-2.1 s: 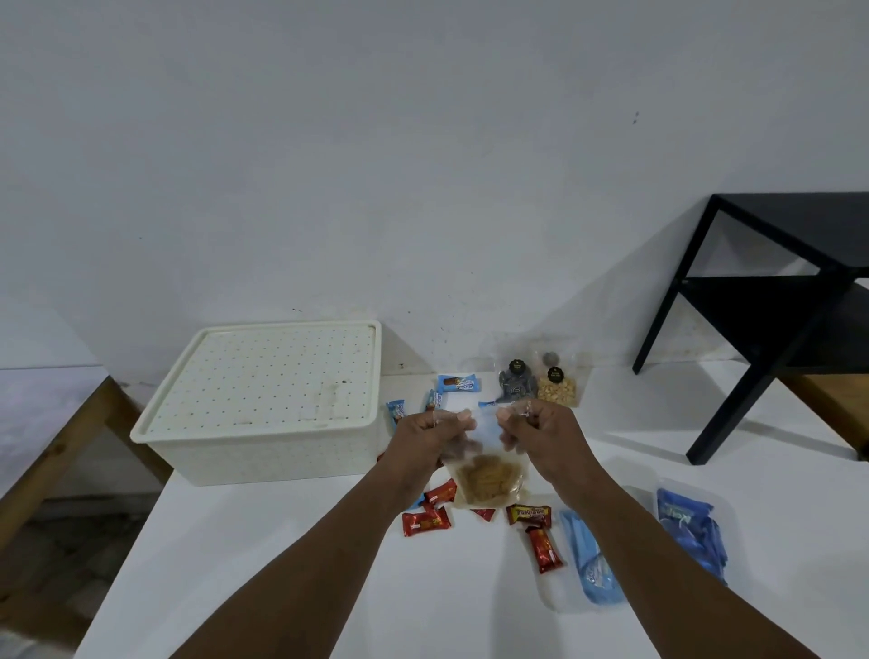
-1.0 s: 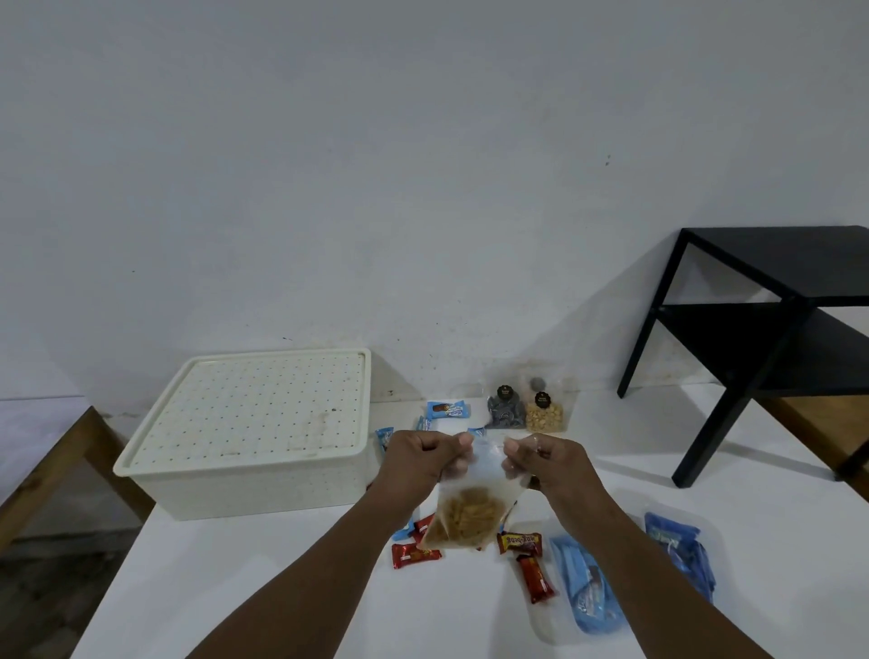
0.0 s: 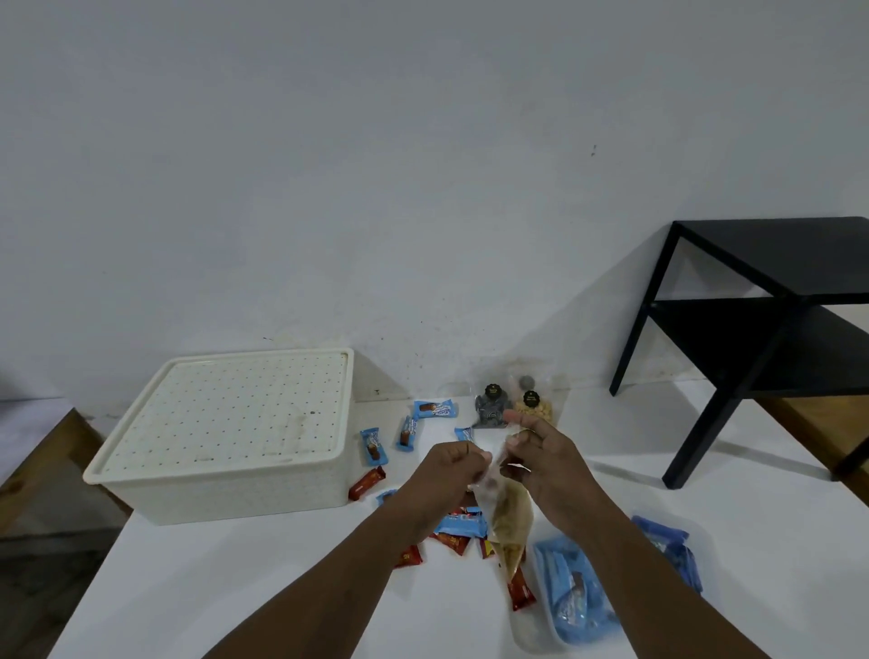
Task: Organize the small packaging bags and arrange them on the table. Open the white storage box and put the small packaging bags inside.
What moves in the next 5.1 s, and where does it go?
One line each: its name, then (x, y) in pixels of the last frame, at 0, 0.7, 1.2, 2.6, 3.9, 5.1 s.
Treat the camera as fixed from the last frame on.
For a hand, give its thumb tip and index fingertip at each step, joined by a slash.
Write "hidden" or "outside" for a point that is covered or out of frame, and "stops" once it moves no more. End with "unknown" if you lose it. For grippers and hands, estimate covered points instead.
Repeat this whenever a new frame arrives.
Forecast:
clear bag of brown snack sticks: (509, 514) (551, 428) (517, 420) (503, 428) stops
white perforated lid: (234, 412) (234, 412) (234, 412) (234, 412) (229, 456) outside
left hand: (490, 455)/(498, 470) (543, 405)/(543, 398) (502, 405)/(510, 396) (256, 434)/(260, 424) (100, 517)/(74, 503) (251, 536)/(252, 520)
right hand: (506, 445)/(499, 418) (584, 384)/(584, 388) (533, 395)/(526, 391) (307, 407)/(300, 402) (318, 460)/(328, 438) (379, 516)/(379, 504)

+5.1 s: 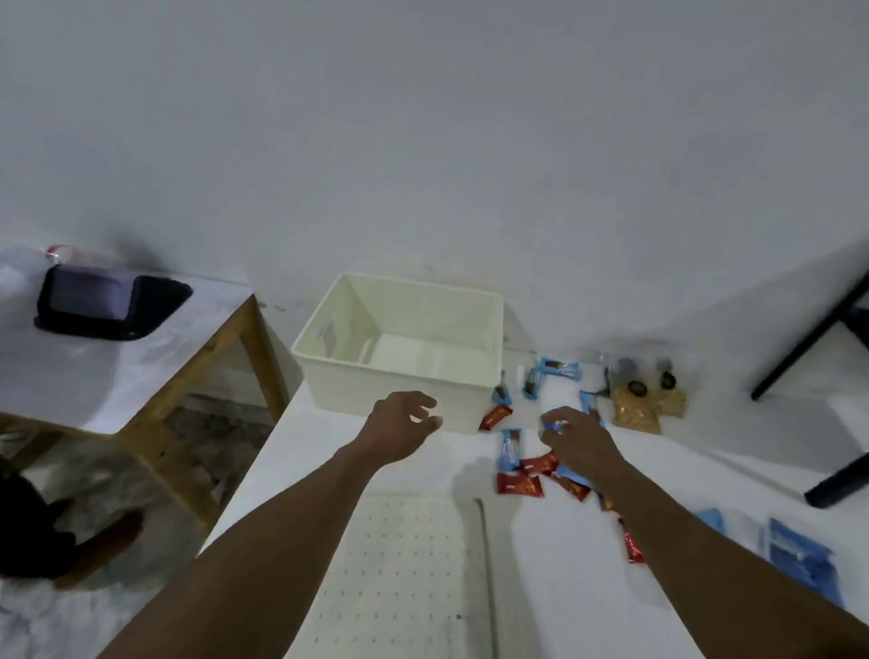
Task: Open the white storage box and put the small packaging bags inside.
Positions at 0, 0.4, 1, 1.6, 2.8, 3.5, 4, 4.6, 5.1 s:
clear bag of brown snack sticks: (635, 405) (635, 405) (642, 403) (582, 317) (421, 339) (428, 330) stops
clear bag of pale nuts: (668, 395) (668, 395) (671, 391) (613, 318) (457, 341) (469, 338) stops
clear bag of dark snacks: (623, 372) (623, 372) (623, 372) (623, 372) (623, 372) (623, 372) (626, 374) (564, 284) (405, 329)
clear bag of pink candies: (664, 365) (664, 365) (664, 365) (664, 365) (664, 365) (664, 365) (662, 369) (613, 286) (456, 333)
left hand: (442, 419)/(437, 409) (604, 400)/(601, 388) (622, 402)/(631, 391) (567, 310)/(571, 298) (414, 330)/(412, 318) (608, 351)/(610, 344) (617, 377)/(621, 368) (559, 289)/(563, 271) (404, 335)/(406, 320)
right hand: (543, 438)/(541, 428) (683, 436)/(682, 428) (674, 396)/(673, 388) (619, 326)/(618, 316) (460, 326)/(465, 329) (665, 374)/(664, 368) (662, 379)/(665, 369) (617, 289)/(619, 281) (469, 337)/(460, 328)

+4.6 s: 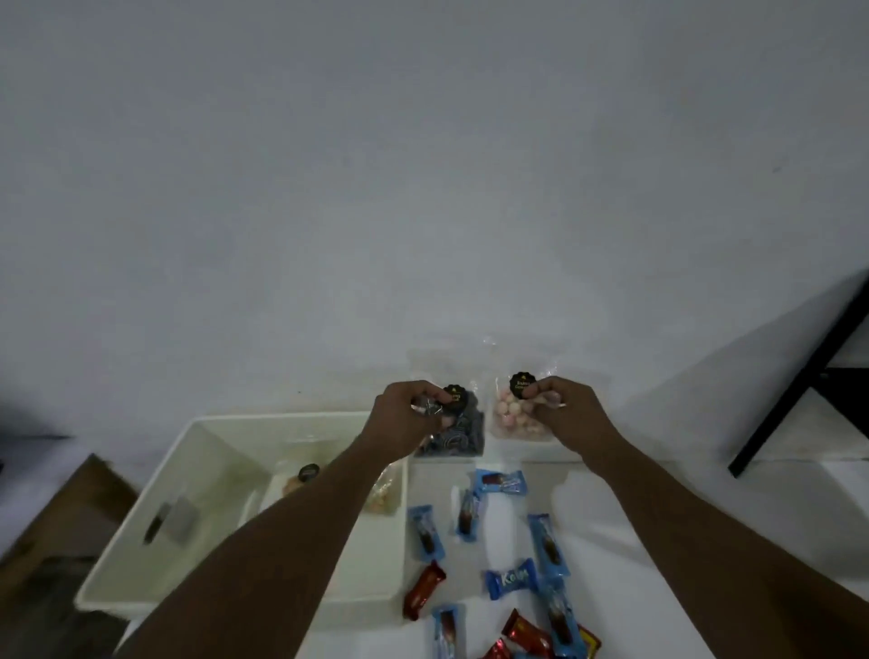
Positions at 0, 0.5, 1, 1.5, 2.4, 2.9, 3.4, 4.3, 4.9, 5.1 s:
clear bag of dark snacks: (454, 423) (252, 521) (302, 514) (304, 522) stops
clear bag of pink candies: (520, 408) (329, 506) (351, 502) (357, 506) stops
clear tub of light blue packets: hidden hidden hidden hidden outside outside outside (207, 489) (230, 500) (230, 504)
clear tub of dark blue packets: hidden hidden hidden hidden outside outside outside (199, 561) (233, 561) (238, 560)
left hand: (450, 426)/(449, 405) (251, 527)/(248, 507) (289, 519)/(291, 504) (326, 494)/(327, 470) outside outside outside (167, 514)/(170, 474) (219, 509)/(202, 494) (221, 511)/(204, 496)
right hand: (526, 412)/(526, 402) (347, 506)/(330, 499) (359, 503)/(351, 494) (360, 480)/(362, 475) outside outside outside (213, 482)/(230, 462) (240, 513)/(248, 492) (239, 510)/(243, 492)

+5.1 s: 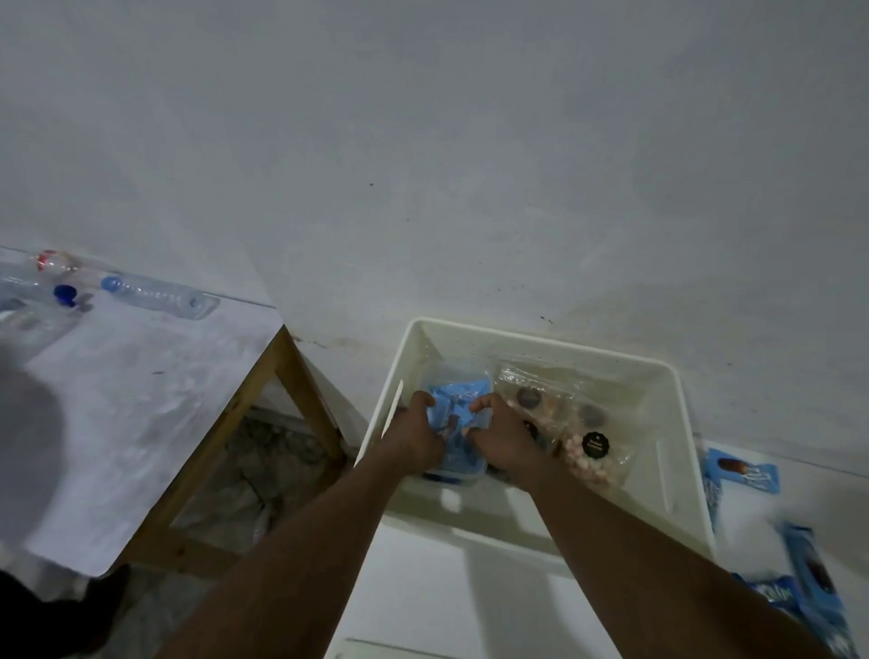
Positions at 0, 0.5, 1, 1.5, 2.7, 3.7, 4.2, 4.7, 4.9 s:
clear tub of dark blue packets: (448, 472) (440, 451) stops
bunch of red, gold and blue snack bars: (722, 658) (722, 658) outside outside (569, 478) (555, 511) stops
bunch of blue and red snack bars: (763, 539) (763, 539) (763, 539) (763, 539) (763, 539) (763, 539) (763, 539) (772, 582) (761, 579)
left hand: (457, 428)/(432, 405) (610, 470)/(616, 427) outside outside (568, 479)/(570, 458) (790, 621)/(788, 615) outside (744, 597)/(720, 531) (726, 559)/(704, 502)
right hand: (472, 430)/(473, 412) (677, 470)/(661, 454) outside/(848, 652) outside (635, 504)/(619, 490) outside/(830, 641) outside outside/(789, 612) (778, 637)/(774, 554)

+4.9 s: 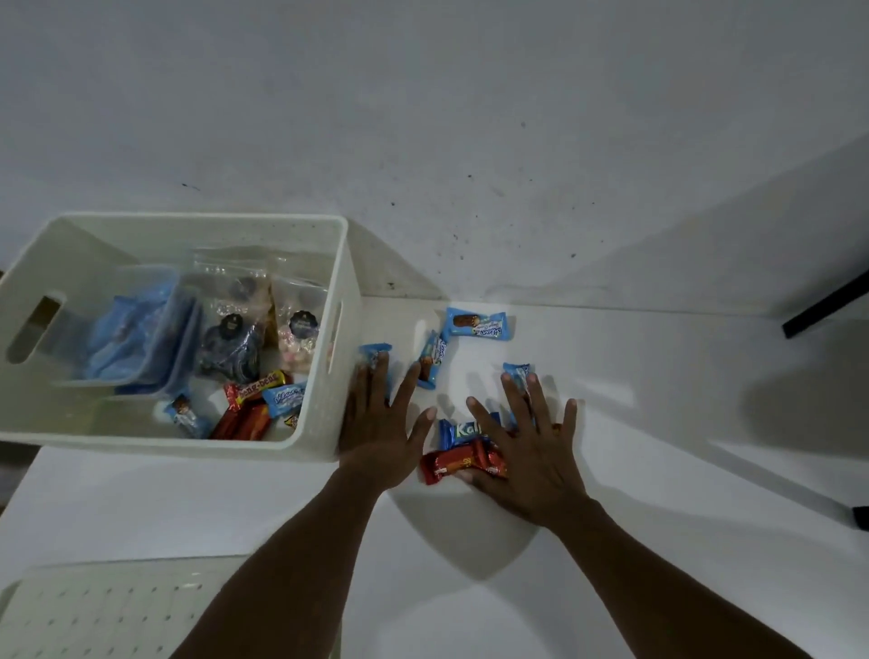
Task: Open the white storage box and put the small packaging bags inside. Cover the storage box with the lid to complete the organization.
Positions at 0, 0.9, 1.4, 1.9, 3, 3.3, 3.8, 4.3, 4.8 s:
white perforated lid: (136, 616) (136, 616) (136, 616) (136, 616) (136, 616) (136, 616) (136, 616) outside outside
bunch of blue and red snack bars: (455, 421) (470, 375) (460, 346) (485, 352) (188, 360) (211, 400) (211, 400) hidden hidden
left hand: (429, 411)/(410, 361) (453, 386)/(441, 360) (435, 365)/(431, 347) (450, 358)/(451, 330) (162, 378)/(179, 348) (142, 374)/(166, 343) outside outside outside
right hand: (459, 470)/(474, 396) (505, 385)/(512, 374) (485, 342)/(483, 330) (509, 357)/(537, 368) (219, 356)/(220, 350) (169, 354)/(165, 353) (142, 630)/(141, 631) outside outside

